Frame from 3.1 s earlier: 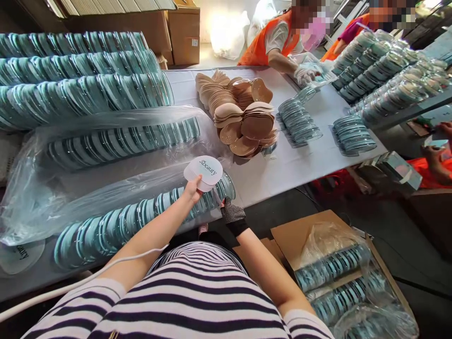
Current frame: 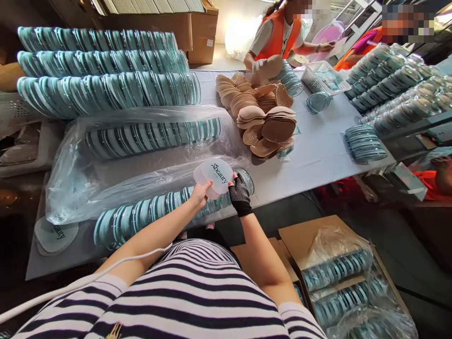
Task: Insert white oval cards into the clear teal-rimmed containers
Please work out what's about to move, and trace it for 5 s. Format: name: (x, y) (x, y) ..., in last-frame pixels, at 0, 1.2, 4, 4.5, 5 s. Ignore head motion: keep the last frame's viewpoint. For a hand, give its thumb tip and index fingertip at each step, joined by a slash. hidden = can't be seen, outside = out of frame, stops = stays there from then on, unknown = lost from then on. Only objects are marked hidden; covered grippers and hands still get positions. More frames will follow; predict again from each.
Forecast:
stack of white oval cards: (209, 177) (198, 174) hidden hidden (175, 185)
left hand: (212, 180)/(210, 175) (197, 177)/(196, 173) unknown
right hand: (231, 183)/(235, 173) (216, 206)/(215, 208) unknown

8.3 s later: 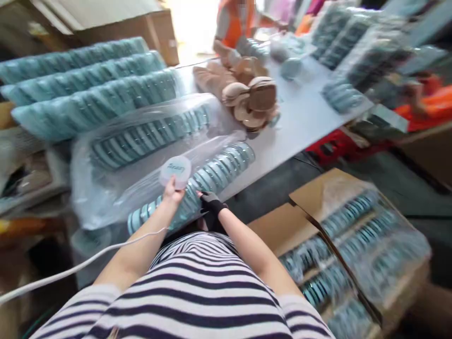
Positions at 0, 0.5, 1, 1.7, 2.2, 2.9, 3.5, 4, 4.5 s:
left hand: (176, 173)/(180, 171) (168, 179)/(169, 175) (173, 178)/(173, 174) (176, 178)/(174, 174) (175, 178)/(174, 174) (173, 178)/(174, 174) (174, 178)/(174, 174) (175, 177)/(176, 174) (180, 179)/(176, 175)
right hand: (201, 193)/(200, 194) (200, 197)/(199, 198) (199, 196)/(200, 192) (201, 193)/(202, 194) (207, 193)/(208, 195) (199, 191)/(200, 192) (196, 195)/(195, 196) (191, 188)/(190, 193) (203, 176)/(202, 169)

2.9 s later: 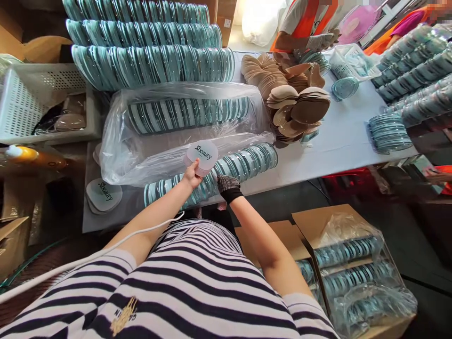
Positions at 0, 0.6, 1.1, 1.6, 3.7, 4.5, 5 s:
stack of white oval cards: (201, 156) (203, 157) (204, 157) (207, 162) (192, 162) (176, 163) (178, 164)
white oval card: hidden hidden hidden hidden hidden (205, 208) (193, 194)
left hand: (198, 160)/(199, 156) (200, 160)/(200, 156) (201, 161)/(202, 157) (206, 164)/(202, 158) (192, 165)/(190, 161) (176, 163)/(175, 160) (177, 164)/(175, 161)
right hand: (219, 181)/(218, 182) (215, 184)/(212, 184) (212, 175)/(211, 180) (229, 168)/(228, 161) (203, 187)/(203, 186) (210, 209)/(211, 206) (198, 201)/(201, 200)

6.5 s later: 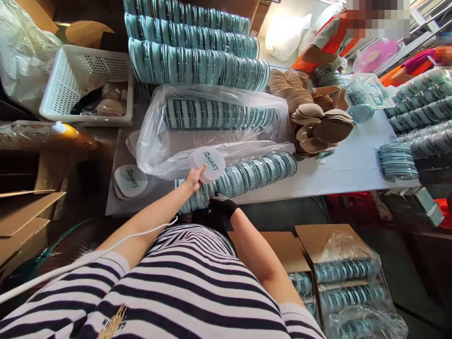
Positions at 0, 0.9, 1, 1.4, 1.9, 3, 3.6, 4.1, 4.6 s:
stack of white oval cards: (207, 163) (203, 165) (199, 166) (190, 162) (190, 164) (189, 164) (187, 167) (184, 168) (134, 174)
white oval card: hidden (213, 163) (211, 165) (216, 206) (202, 200) hidden hidden hidden hidden
white oval card: hidden hidden hidden hidden hidden hidden (195, 164) (197, 168) (196, 213)
left hand: (207, 164)/(205, 160) (207, 167)/(205, 162) (206, 168)/(203, 163) (191, 162)/(190, 159) (190, 164)/(188, 160) (188, 164)/(187, 161) (192, 168)/(191, 165) (187, 167)/(186, 165) (135, 173)/(127, 172)
right hand: (205, 198)/(208, 197) (223, 174)/(230, 161) (217, 175)/(222, 161) (223, 213)/(222, 208) (205, 204)/(208, 203) (198, 206)/(196, 203) (197, 181)/(201, 169) (201, 183)/(200, 182) (204, 223)/(202, 216)

